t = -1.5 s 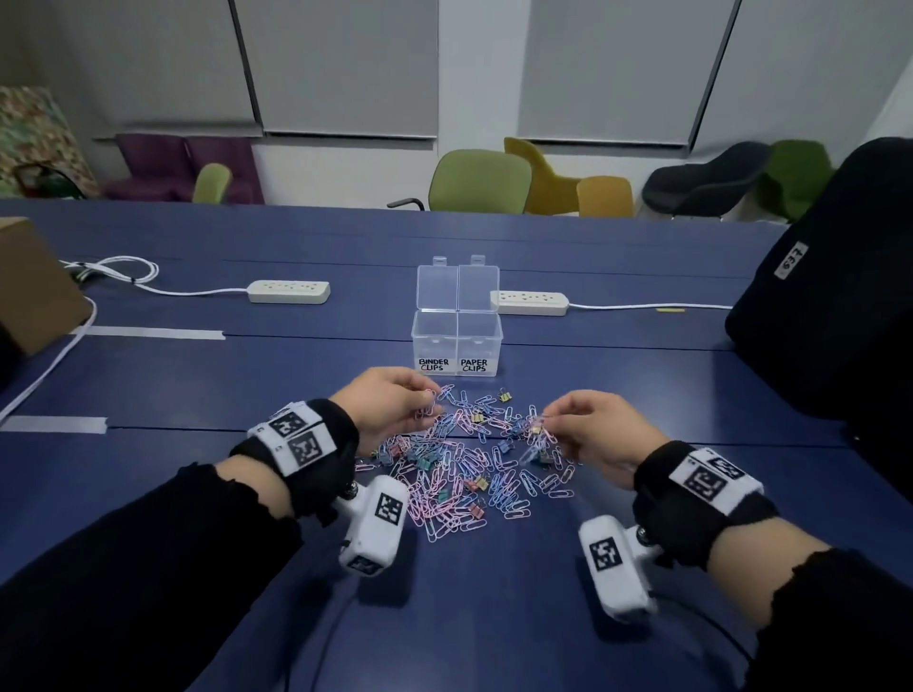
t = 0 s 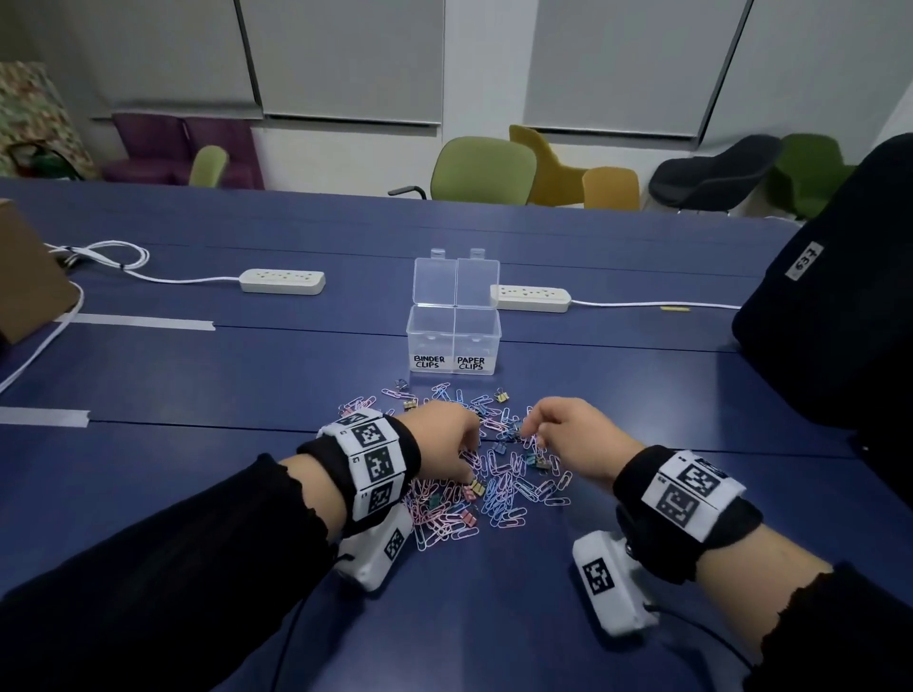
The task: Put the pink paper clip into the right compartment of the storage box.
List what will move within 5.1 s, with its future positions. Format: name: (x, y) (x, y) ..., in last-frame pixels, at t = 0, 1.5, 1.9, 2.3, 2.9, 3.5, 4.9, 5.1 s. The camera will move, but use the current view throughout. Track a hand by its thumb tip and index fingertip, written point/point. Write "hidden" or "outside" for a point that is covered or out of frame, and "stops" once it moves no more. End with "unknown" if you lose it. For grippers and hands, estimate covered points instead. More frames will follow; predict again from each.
bunch of pink and blue paper clips: hidden hidden hidden hidden (557, 426) (559, 437) hidden (538, 397)
left hand: (477, 471)/(476, 445) (445, 393)/(443, 411) (457, 491)/(434, 482) (447, 485)/(441, 484) (471, 487)/(466, 450) (463, 422)/(458, 433) (462, 417)/(450, 432) (455, 393)/(450, 394)
right hand: (553, 431)/(526, 444) (511, 434)/(519, 441) (479, 485)/(522, 474) (506, 471)/(517, 471) (548, 406)/(566, 414) (534, 421)/(553, 420) (514, 438)/(518, 444) (525, 398)/(550, 394)

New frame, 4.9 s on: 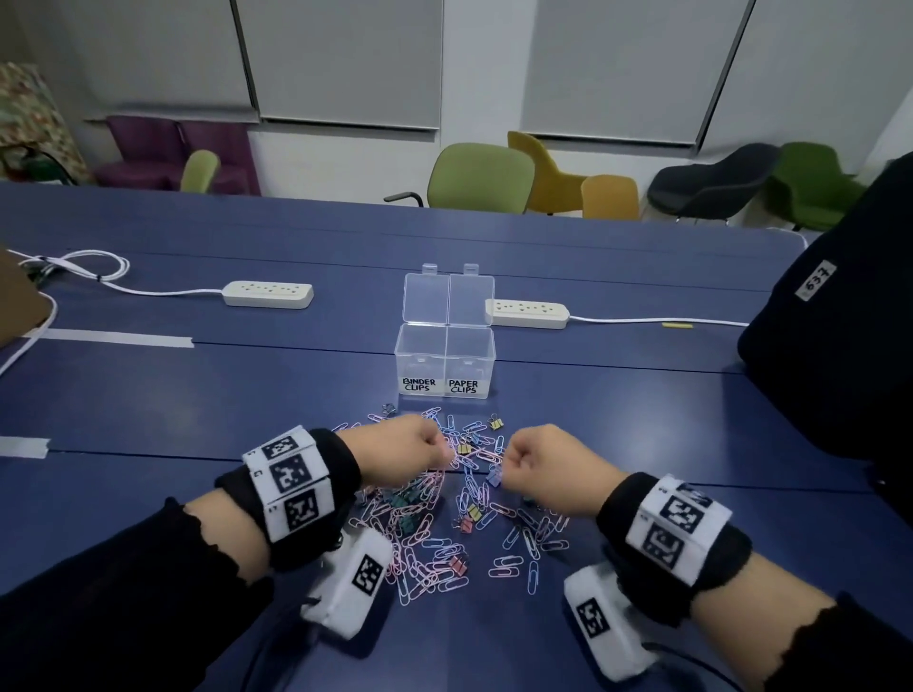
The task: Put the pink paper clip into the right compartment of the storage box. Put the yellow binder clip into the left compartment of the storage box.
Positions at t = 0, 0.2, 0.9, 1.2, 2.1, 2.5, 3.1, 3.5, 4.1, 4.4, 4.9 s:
yellow binder clip: hidden hidden hidden hidden hidden hidden (456, 386) (456, 377) (456, 363) (457, 356) (489, 334)
bunch of pink and blue paper clips: hidden (426, 441) (424, 365) (449, 293) (465, 352) (465, 352) (465, 352) hidden hidden hidden hidden
bunch of pink and blue paper clips: hidden (534, 432) (557, 382) hidden hidden hidden hidden hidden hidden hidden hidden
left hand: (451, 450)/(438, 466) (444, 424)/(438, 427) (440, 354)/(447, 363) (452, 269)/(472, 298) (434, 325)/(437, 344) (423, 343)/(430, 326) (430, 390)/(426, 333) (431, 391)/(427, 334) (431, 390)/(428, 332) (431, 377)/(429, 324) (423, 347)/(420, 321)
right hand: (508, 474)/(512, 482) (519, 433)/(547, 430) (530, 368)/(533, 375) (523, 274)/(526, 288) (507, 310)/(488, 317) (491, 359)/(487, 367) (509, 369)/(471, 355) (465, 391)/(462, 396) (459, 386)/(461, 383) (475, 354)/(457, 361) (507, 346)/(495, 349)

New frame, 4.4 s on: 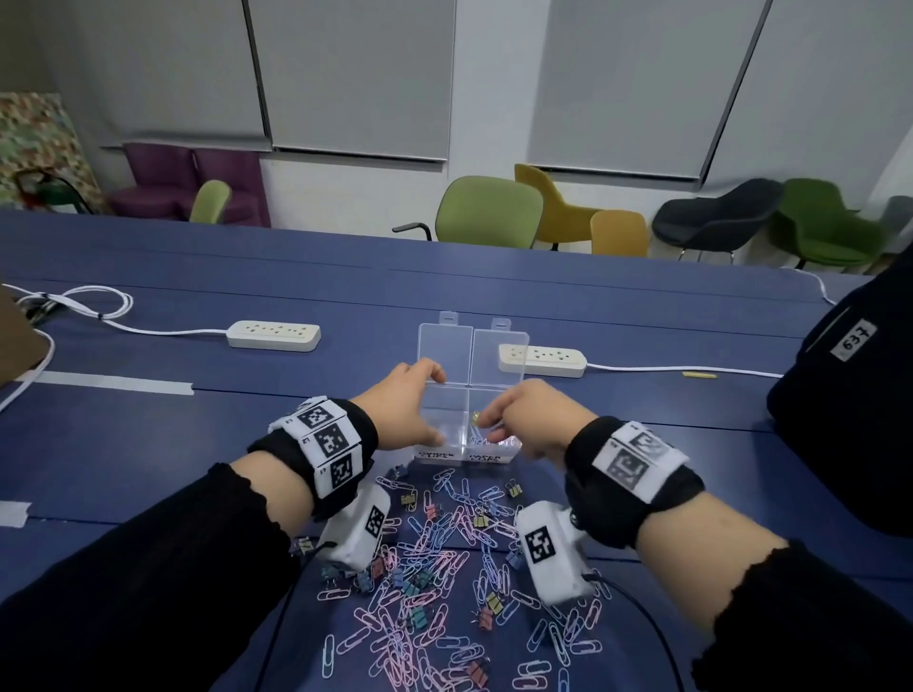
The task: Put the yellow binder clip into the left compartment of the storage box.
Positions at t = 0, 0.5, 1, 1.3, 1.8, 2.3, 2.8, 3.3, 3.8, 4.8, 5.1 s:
yellow binder clip: (475, 419) (511, 398) (581, 472) stops
left hand: (447, 440)/(444, 380) (438, 406)/(435, 374) (437, 417)/(442, 394) (438, 430)/(441, 407) (457, 453)/(458, 434) (473, 493)/(468, 478) (475, 487)/(479, 482) (410, 444)/(417, 450) (438, 517)/(432, 514) (418, 438)/(417, 469) (438, 547)/(408, 532)
right hand: (496, 418)/(475, 424) (531, 411)/(517, 414) (591, 459)/(582, 460) (600, 463)/(591, 475) (544, 508)/(552, 492) (537, 513)/(551, 504) (522, 523)/(528, 523) (514, 482)/(530, 492) (503, 527)/(510, 529) (490, 522)/(507, 540) (478, 568)/(504, 562)

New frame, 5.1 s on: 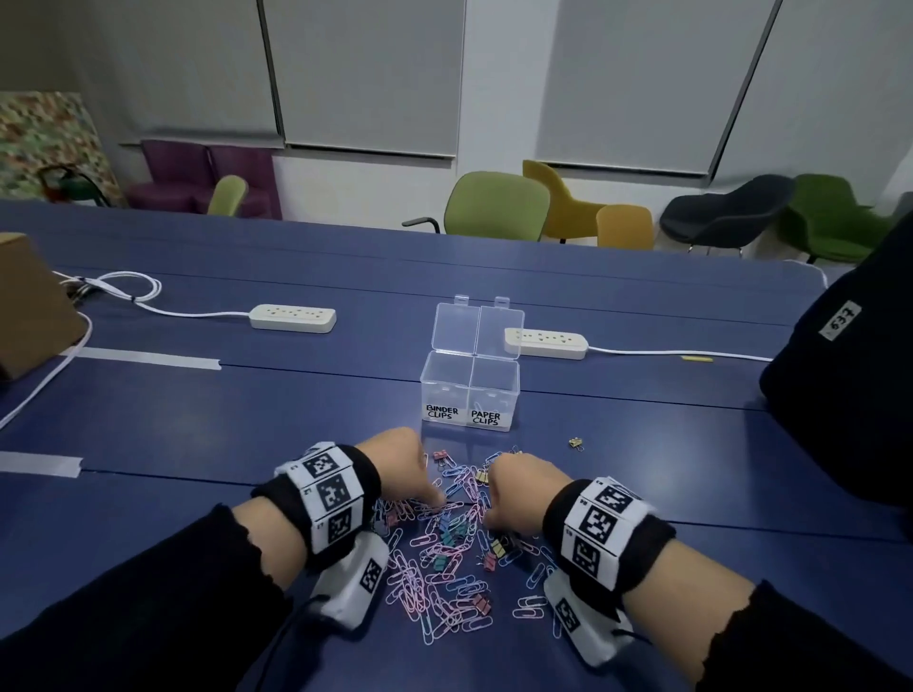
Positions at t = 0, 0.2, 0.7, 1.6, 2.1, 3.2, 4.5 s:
left hand: (446, 500)/(419, 487) (434, 494)/(424, 494) (407, 438)/(397, 433) (435, 504)/(423, 496) (422, 483)/(417, 490) (421, 462)/(390, 467) (420, 445)/(412, 455)
right hand: (482, 519)/(506, 513) (489, 509)/(508, 504) (506, 453)/(513, 455) (469, 507)/(491, 500) (471, 505)/(491, 502) (462, 482)/(484, 486) (514, 458)/(520, 459)

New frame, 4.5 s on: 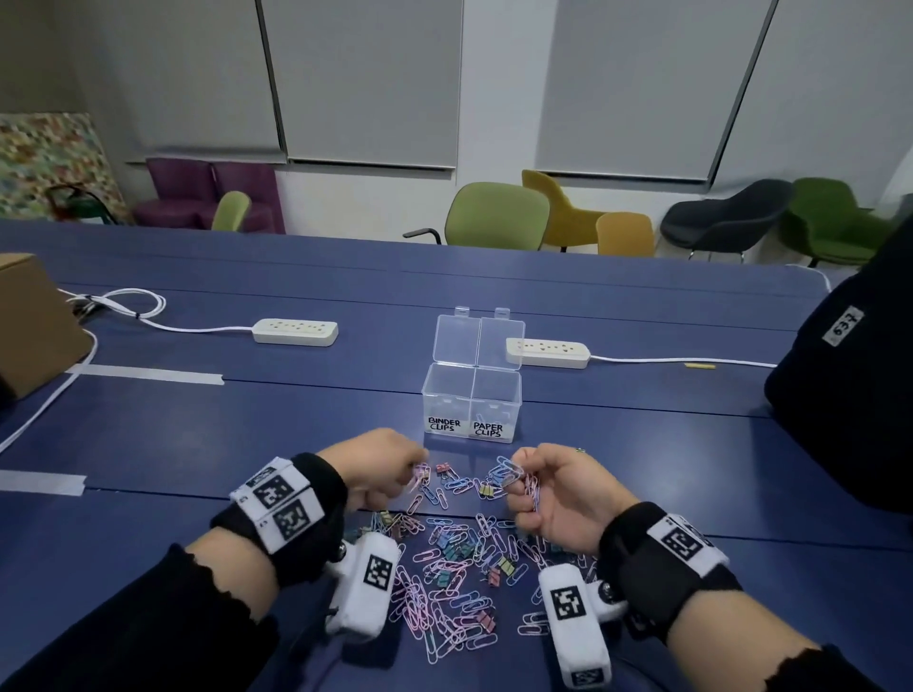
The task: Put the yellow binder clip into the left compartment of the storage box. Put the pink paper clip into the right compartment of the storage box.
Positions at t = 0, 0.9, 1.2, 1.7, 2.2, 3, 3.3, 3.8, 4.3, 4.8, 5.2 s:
bunch of pink paper clips: (419, 475) (485, 373) (490, 415) stops
bunch of pink and blue paper clips: (526, 484) (535, 377) hidden hidden hidden hidden hidden hidden hidden hidden hidden
bunch of pink and blue paper clips: hidden hidden hidden hidden hidden hidden (444, 438) (392, 506) hidden hidden hidden
left hand: (423, 459)/(414, 469) (469, 312)/(504, 343) (456, 310)/(487, 336) (455, 403)/(460, 391) (458, 494)/(456, 471) (453, 478)/(463, 479) (438, 437)/(449, 439) (414, 480)/(407, 491) (433, 535)/(408, 540) (435, 597)/(434, 585) (438, 505)/(425, 521)
right hand: (516, 471)/(522, 472) (545, 384)/(526, 370) (517, 356)/(502, 350) (533, 394)/(512, 392) (513, 466)/(494, 466) (515, 494)/(513, 473) (530, 467)/(536, 468) (559, 498)/(566, 507) (521, 632)/(526, 620) (525, 610)/(538, 616) (539, 537)/(555, 543)

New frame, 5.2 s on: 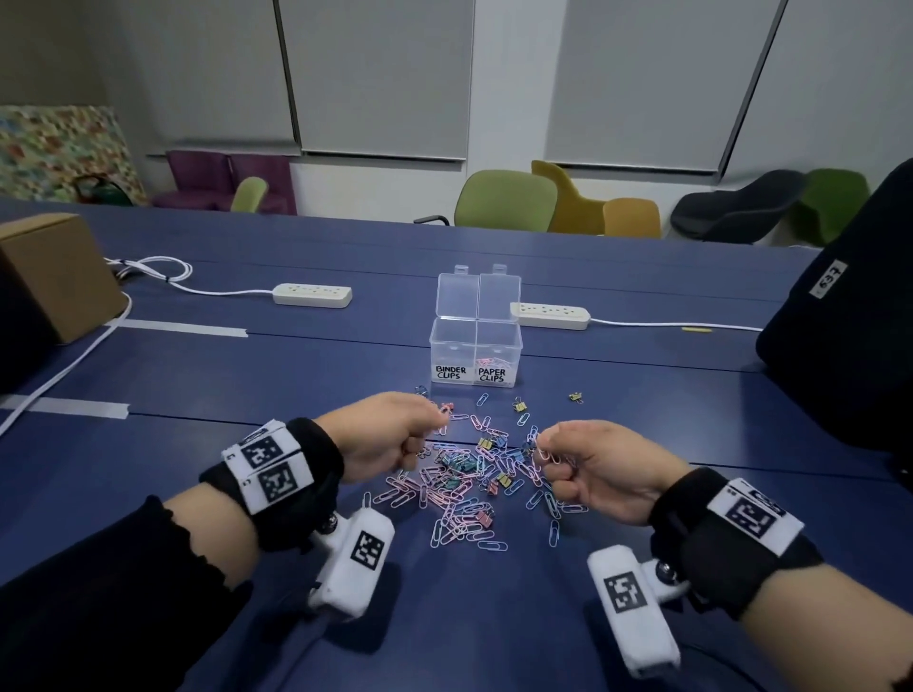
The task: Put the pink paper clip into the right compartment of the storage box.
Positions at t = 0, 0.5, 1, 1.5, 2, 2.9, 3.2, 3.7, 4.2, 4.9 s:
bunch of pink and blue paper clips: hidden (415, 443) (409, 438) (403, 432) (397, 426) hidden hidden (371, 441) (354, 453) hidden
bunch of pink and blue paper clips: (546, 457) hidden hidden hidden (565, 453) hidden hidden (495, 451) hidden hidden
left hand: (444, 418)/(433, 427) (435, 428)/(446, 429) (438, 511)/(440, 486) (442, 495)/(440, 495) (402, 420)/(407, 416) (445, 530)/(436, 528) (451, 502)/(436, 508) (403, 424)/(403, 425) (388, 441)/(365, 430) (386, 505)/(348, 499)
right hand: (534, 443)/(548, 443) (543, 453)/(571, 465) (532, 515)/(541, 492) (544, 491)/(550, 502) (556, 432)/(553, 432) (530, 497)/(534, 502) (529, 497)/(541, 504) (481, 442)/(478, 430) (472, 460)/(475, 483) (474, 458)/(484, 465)

